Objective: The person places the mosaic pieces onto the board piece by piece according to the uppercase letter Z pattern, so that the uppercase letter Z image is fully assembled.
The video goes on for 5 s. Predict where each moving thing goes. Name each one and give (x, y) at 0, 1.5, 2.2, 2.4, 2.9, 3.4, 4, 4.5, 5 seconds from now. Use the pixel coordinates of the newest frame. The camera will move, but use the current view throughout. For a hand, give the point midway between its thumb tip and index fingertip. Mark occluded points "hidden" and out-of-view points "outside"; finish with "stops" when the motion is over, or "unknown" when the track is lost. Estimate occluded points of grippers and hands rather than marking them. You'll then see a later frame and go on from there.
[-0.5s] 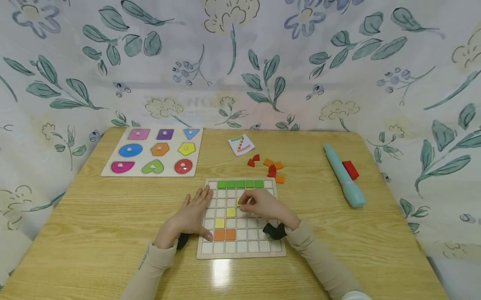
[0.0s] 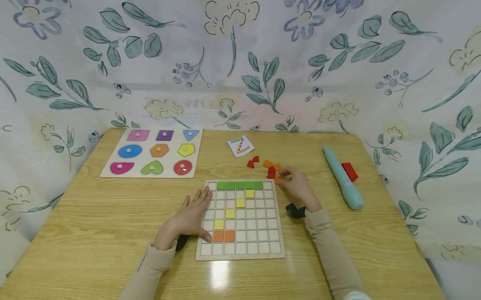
orange square tile: (279, 181) (240, 230) (238, 236) stops
orange square tile: (277, 167) (277, 167) (277, 167) (277, 167) (277, 167) (278, 167) (281, 171) (283, 174) (269, 182)
right hand: (273, 178) (233, 225) (230, 235) (232, 236) (232, 235) (268, 170) (275, 174) (277, 173) (265, 184)

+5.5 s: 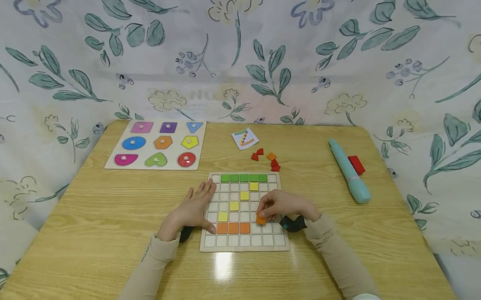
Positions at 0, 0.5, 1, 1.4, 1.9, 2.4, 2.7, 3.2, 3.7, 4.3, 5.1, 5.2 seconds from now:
orange square tile: (261, 218) (255, 227) stops
orange square tile: (271, 156) (271, 156) (271, 156) (271, 156) (269, 157) (269, 157) (275, 161) (278, 181) (269, 222) (266, 229) stops
red quarter-circle tile: (275, 168) (275, 168) (275, 168) (275, 168) (275, 168) (275, 168) (275, 168) (275, 168) (275, 168) (275, 168) (298, 177) (298, 177)
right hand: (254, 216) (249, 224) (249, 227) (249, 201) (268, 150) (262, 157) (267, 164) (272, 182) (263, 222) (258, 227) (290, 177) (290, 179)

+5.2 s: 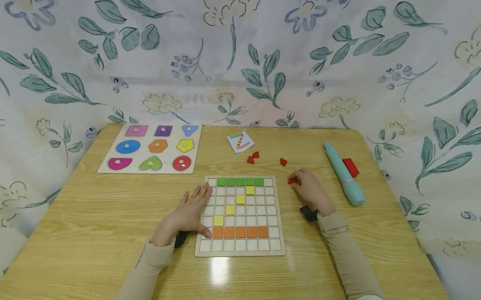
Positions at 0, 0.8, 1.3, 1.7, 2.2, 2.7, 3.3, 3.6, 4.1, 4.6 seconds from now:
red quarter-circle tile: (293, 180) (275, 178) (264, 189) (259, 191) stops
red quarter-circle tile: (283, 162) (283, 162) (283, 162) (283, 162) (282, 160) (280, 167) (277, 173) (277, 173) (279, 169) (260, 185)
right hand: (285, 182) (267, 181) (258, 187) (255, 189) (272, 162) (272, 166) (272, 174) (273, 174) (273, 171) (258, 182)

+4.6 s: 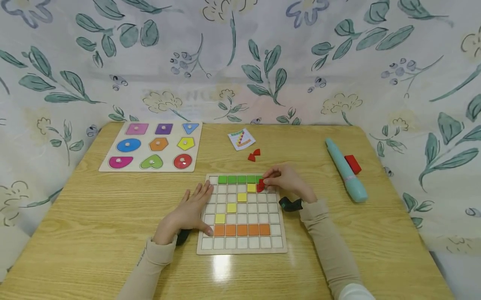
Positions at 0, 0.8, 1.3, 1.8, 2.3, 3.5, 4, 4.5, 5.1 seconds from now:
red quarter-circle tile: (262, 183) (252, 200) stops
red quarter-circle tile: (252, 157) (252, 157) (252, 157) (252, 157) (259, 162) (277, 169) (279, 168) (263, 175) (242, 187)
right hand: (259, 180) (245, 197) (245, 198) (244, 183) (252, 164) (274, 168) (273, 168) (256, 176) (236, 188)

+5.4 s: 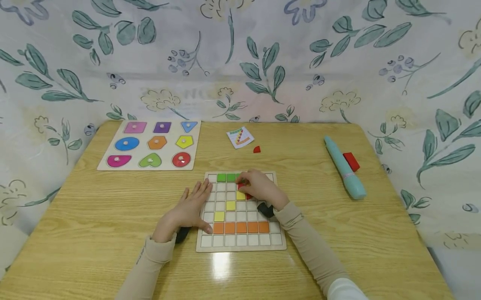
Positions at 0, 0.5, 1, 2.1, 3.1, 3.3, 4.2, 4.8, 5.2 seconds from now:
red quarter-circle tile: (242, 185) (244, 184) (244, 185) (243, 205) stops
red quarter-circle tile: (257, 149) (257, 149) (257, 149) (257, 149) (257, 149) (257, 149) (257, 150) (275, 153) (279, 158)
right hand: (232, 187) (235, 187) (235, 187) (237, 201) (238, 178) (247, 162) (249, 161) (268, 163) (274, 159)

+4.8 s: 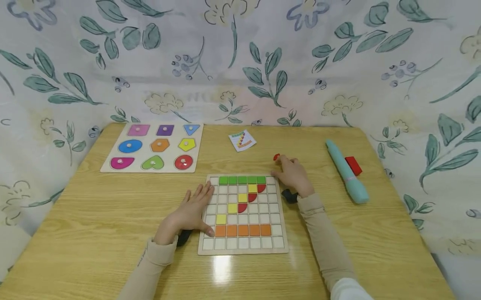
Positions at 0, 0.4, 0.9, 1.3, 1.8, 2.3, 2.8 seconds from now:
red quarter-circle tile: (277, 157) (280, 161) (283, 170) (285, 172) (279, 171) (237, 214) (229, 221)
right hand: (269, 166) (276, 162) (277, 170) (278, 172) (270, 173) (232, 207) (224, 216)

